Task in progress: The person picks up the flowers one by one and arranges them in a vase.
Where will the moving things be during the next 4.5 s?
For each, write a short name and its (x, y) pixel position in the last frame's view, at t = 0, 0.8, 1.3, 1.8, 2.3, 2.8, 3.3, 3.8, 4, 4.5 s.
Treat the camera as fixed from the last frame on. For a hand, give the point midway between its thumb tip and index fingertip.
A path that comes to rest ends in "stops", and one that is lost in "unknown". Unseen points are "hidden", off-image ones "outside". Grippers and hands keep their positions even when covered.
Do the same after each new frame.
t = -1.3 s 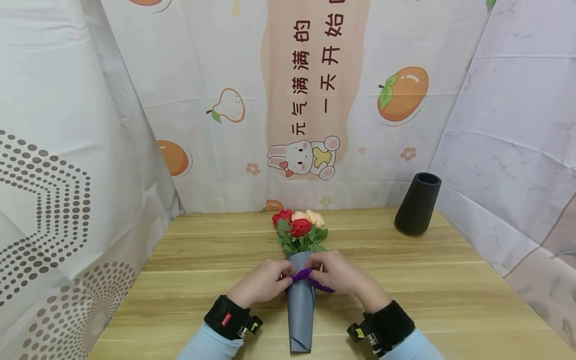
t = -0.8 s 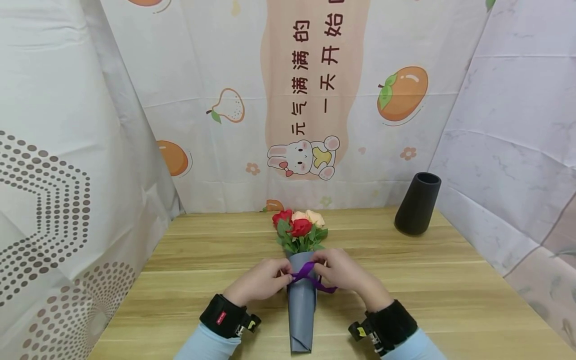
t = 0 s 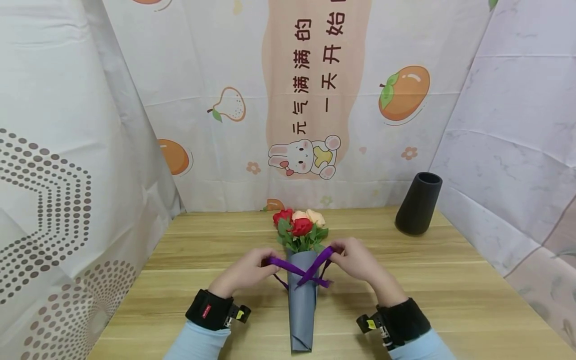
purple ribbon: (306, 276) (302, 289) stops
left hand: (285, 269) (252, 248) (235, 241) (218, 243) (206, 246) (200, 258) (202, 266) (203, 272) (202, 269) (197, 256)
right hand: (333, 258) (359, 244) (377, 242) (388, 245) (393, 251) (392, 254) (396, 264) (397, 271) (398, 272) (403, 254)

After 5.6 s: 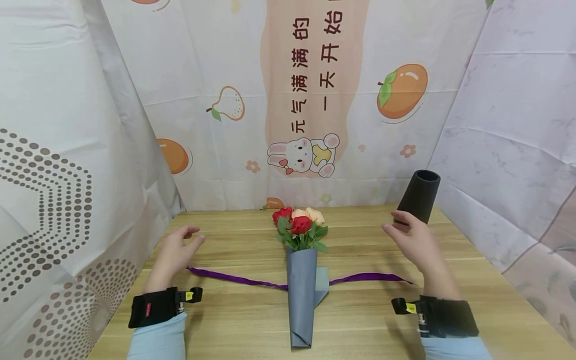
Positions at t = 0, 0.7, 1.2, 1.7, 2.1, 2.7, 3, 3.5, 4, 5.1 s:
left hand: (204, 233) (221, 233) (239, 235) (259, 242) (271, 250) (285, 260) (290, 264) (293, 264) (293, 263) (295, 259)
right hand: (395, 219) (377, 221) (358, 231) (340, 249) (331, 257) (320, 271) (317, 275) (314, 283) stops

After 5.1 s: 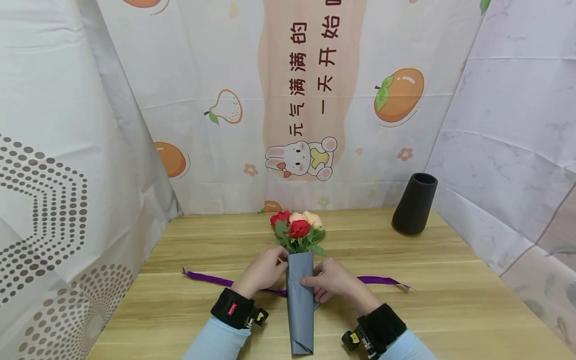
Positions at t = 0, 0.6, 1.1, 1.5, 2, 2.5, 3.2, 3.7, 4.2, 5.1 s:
left hand: (293, 263) (290, 264) (288, 268) (288, 266) (288, 264) (285, 264) (285, 271) (286, 266) (288, 263) (283, 266)

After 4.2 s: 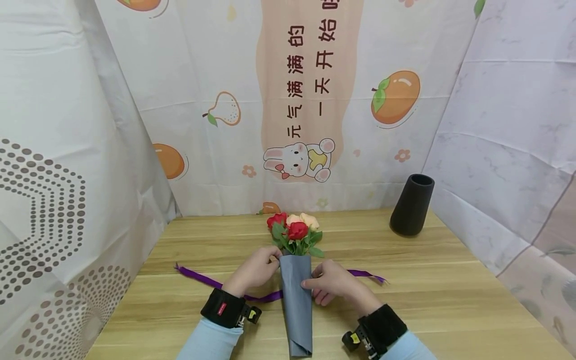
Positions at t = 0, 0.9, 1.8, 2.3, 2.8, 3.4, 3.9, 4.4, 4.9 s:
gray-blue wrapping paper: (297, 305) (296, 305) (295, 305) (293, 304) (288, 301) (283, 302) (285, 301) (293, 303) (303, 306)
left hand: (286, 264) (281, 267) (278, 270) (276, 265) (268, 267) (255, 274) (259, 270) (274, 270) (292, 276)
right hand: (310, 289) (311, 291) (311, 291) (311, 291) (311, 290) (312, 289) (318, 263) (313, 263) (310, 266)

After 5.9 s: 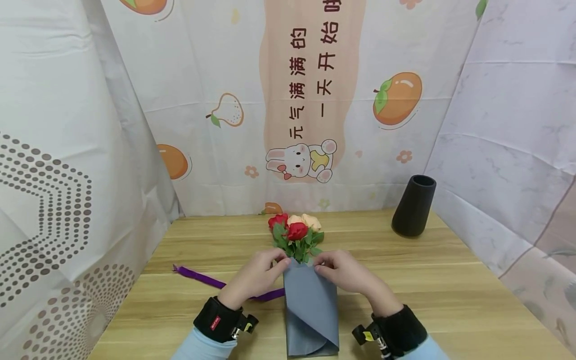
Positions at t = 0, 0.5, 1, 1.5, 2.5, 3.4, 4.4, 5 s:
gray-blue wrapping paper: (311, 308) (311, 306) (316, 308) (329, 311) (330, 313) stops
left hand: (295, 266) (290, 266) (292, 269) (293, 270) (293, 275) (299, 268) (315, 276) (316, 280)
right hand: (320, 271) (335, 268) (355, 272) (371, 286) (384, 305) (364, 276) (337, 267) (337, 275)

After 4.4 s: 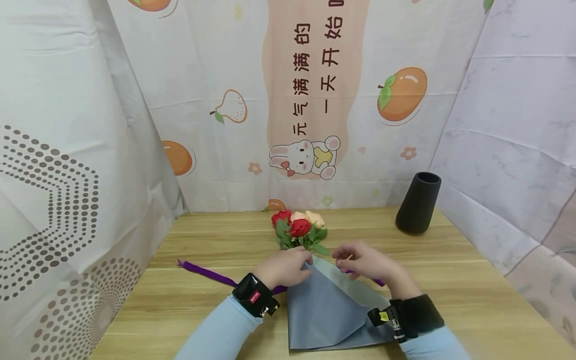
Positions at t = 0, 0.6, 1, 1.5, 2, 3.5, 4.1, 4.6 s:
gray-blue wrapping paper: (328, 311) (328, 310) (327, 310) (328, 311) (328, 310) (322, 310) (312, 305) (306, 306)
left hand: (317, 272) (318, 276) (316, 275) (316, 274) (314, 272) (299, 265) (289, 261) (275, 265)
right hand: (340, 263) (339, 271) (340, 275) (341, 277) (341, 277) (336, 268) (332, 267) (329, 268)

